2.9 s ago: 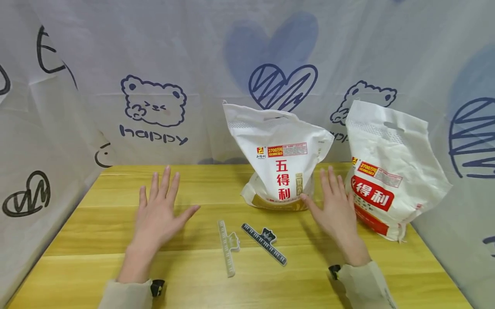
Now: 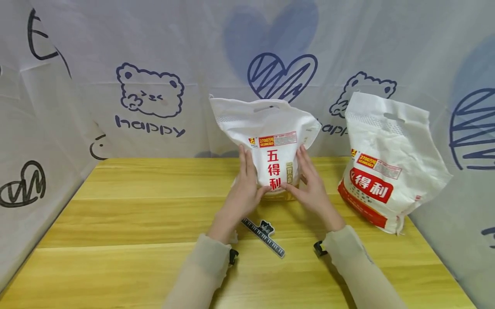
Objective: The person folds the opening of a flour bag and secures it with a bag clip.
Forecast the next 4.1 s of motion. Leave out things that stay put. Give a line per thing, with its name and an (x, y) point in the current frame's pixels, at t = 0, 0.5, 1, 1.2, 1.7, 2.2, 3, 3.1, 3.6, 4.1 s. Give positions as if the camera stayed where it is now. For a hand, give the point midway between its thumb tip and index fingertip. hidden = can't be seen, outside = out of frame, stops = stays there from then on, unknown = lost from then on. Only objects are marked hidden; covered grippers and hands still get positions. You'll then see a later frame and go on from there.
white flour bag with gold band: (269, 149) (252, 147) (223, 145) (210, 144) (181, 142) (163, 143) stops
left hand: (257, 168) (240, 166) (212, 164) (201, 163) (172, 161) (154, 162) (148, 152) (149, 147) (170, 123) (174, 105)
right hand: (286, 166) (269, 164) (244, 163) (233, 162) (207, 160) (191, 160) (199, 153) (202, 150) (214, 127) (211, 118)

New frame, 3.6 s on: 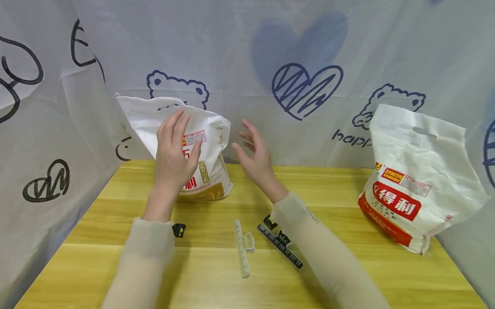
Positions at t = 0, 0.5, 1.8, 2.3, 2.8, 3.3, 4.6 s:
left hand: (195, 129) (200, 112) (191, 114) (186, 118) (181, 129) (181, 130) (178, 118)
right hand: (237, 134) (233, 125) (224, 129) (225, 134) (221, 142) (216, 141) (217, 138)

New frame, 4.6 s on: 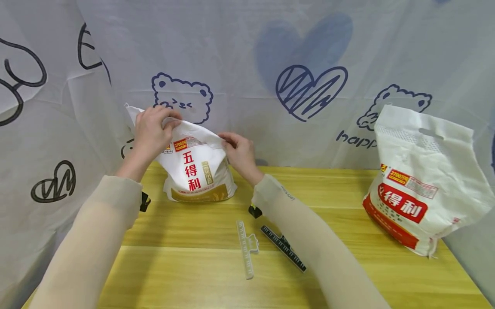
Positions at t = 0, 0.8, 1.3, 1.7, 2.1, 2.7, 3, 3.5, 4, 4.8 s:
white translucent bag clip: (247, 248) (247, 248) (247, 248) (247, 248) (247, 248) (247, 248) (248, 248) (247, 245) (250, 243) (255, 223)
right hand: (220, 140) (233, 140) (241, 168) (241, 199) (244, 220) (248, 236) (249, 237) (249, 235) (252, 235) (257, 211)

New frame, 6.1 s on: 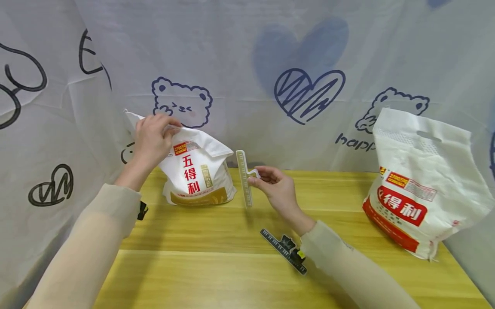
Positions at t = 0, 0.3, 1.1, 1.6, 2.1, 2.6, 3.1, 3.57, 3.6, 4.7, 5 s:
white translucent bag clip: (245, 178) (242, 171) (229, 151) (223, 141) (215, 129) (208, 126) (206, 136) (205, 140) (205, 140) (199, 136) (207, 140)
left hand: (181, 128) (180, 129) (181, 129) (181, 129) (180, 128) (180, 127) (180, 126) (178, 125) (178, 125) (182, 124) (188, 121)
right hand: (250, 174) (247, 166) (234, 148) (228, 139) (221, 127) (213, 125) (209, 133) (206, 137) (206, 137) (206, 130) (212, 131)

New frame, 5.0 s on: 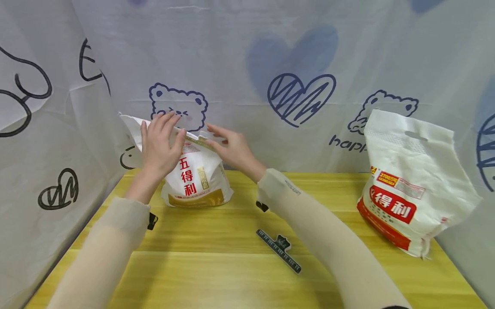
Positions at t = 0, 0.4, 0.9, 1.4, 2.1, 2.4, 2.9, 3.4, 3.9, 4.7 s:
left hand: (184, 124) (190, 128) (205, 140) (224, 151) (267, 159) (285, 163) (310, 166) (338, 171) (358, 172) (374, 180)
right hand: (208, 134) (227, 140) (251, 153) (276, 165) (314, 171) (335, 173) (379, 174) (426, 180) (448, 193) (431, 195)

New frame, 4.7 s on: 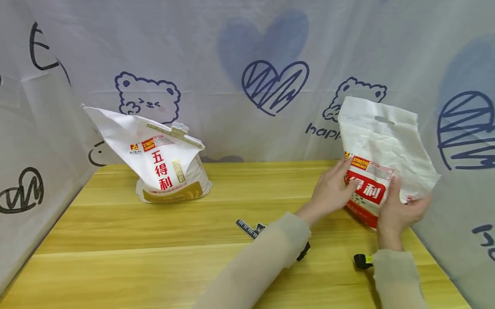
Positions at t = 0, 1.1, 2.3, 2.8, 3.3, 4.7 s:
white flour bag with red band: (381, 162) (357, 160) (301, 149) (278, 146) (259, 144) (254, 144)
left hand: (348, 166) (327, 166) (282, 159) (262, 158) (245, 157) (240, 147)
right hand: (399, 178) (371, 172) (320, 157) (300, 153) (282, 150) (296, 135)

